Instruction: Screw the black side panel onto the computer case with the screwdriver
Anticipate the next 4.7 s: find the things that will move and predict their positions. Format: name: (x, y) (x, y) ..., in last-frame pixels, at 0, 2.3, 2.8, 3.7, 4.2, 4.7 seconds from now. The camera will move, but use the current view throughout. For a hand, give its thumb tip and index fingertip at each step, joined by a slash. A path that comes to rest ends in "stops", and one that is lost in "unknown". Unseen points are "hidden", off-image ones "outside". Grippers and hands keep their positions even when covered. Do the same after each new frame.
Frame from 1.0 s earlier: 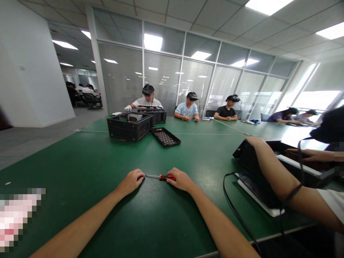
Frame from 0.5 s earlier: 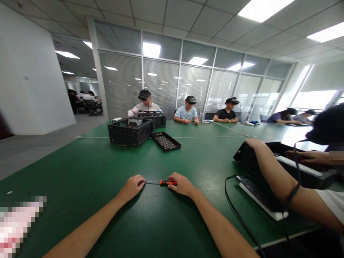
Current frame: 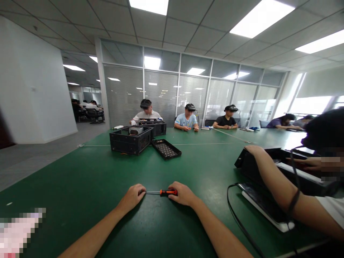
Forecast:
orange and black screwdriver: (162, 192) (161, 191) (161, 191) (161, 195) outside (225, 212)
open black computer case with blue fan: (286, 174) (286, 174) (286, 174) (286, 174) (286, 174) (190, 176)

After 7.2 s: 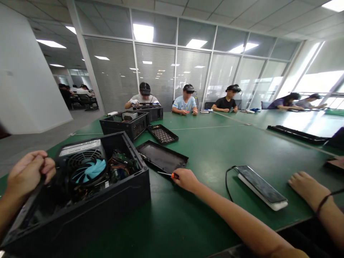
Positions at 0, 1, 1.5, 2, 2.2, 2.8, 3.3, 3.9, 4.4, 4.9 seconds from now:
orange and black screwdriver: (173, 176) (176, 181) (163, 203) (170, 198) (178, 179) (171, 175) (168, 171) (178, 157) (172, 154) (165, 153)
open black computer case with blue fan: (86, 190) hidden hidden (103, 166) stops
black plastic case panel: (161, 158) (154, 192) (140, 203) (132, 213) (137, 207) stops
right hand: (175, 178)/(174, 177) (179, 184)/(169, 181) (163, 208)/(164, 199) (164, 201)/(163, 194) (169, 185)/(167, 182) (162, 181)/(162, 182) (162, 177)/(162, 179) (183, 162)/(179, 159) (176, 155)/(174, 154) (167, 152)/(166, 149)

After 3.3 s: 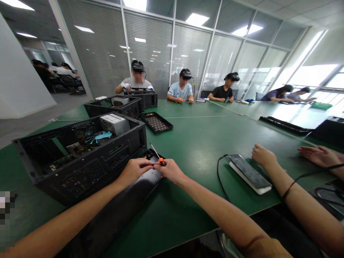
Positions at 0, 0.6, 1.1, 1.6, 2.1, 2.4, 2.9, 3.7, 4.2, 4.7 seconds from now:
orange and black screwdriver: (161, 161) (171, 146) (166, 143) (158, 142) (153, 140) (153, 140) (152, 140) (152, 139) stops
left hand: (152, 166)/(154, 165) (152, 153)/(152, 153) stops
right hand: (154, 166)/(154, 168) (176, 151)/(172, 148) (170, 144)/(167, 143) (160, 141)/(159, 138) (154, 136)/(152, 135) (152, 136)/(151, 135) (153, 137)/(151, 135) (149, 135)/(151, 135) (156, 137)/(153, 134) (156, 135)/(153, 134)

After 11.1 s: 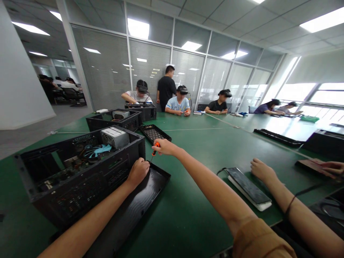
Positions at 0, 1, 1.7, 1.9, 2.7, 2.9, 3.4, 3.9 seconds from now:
left hand: (149, 167)/(149, 171) (147, 166)/(149, 162) (147, 167)/(150, 158) stops

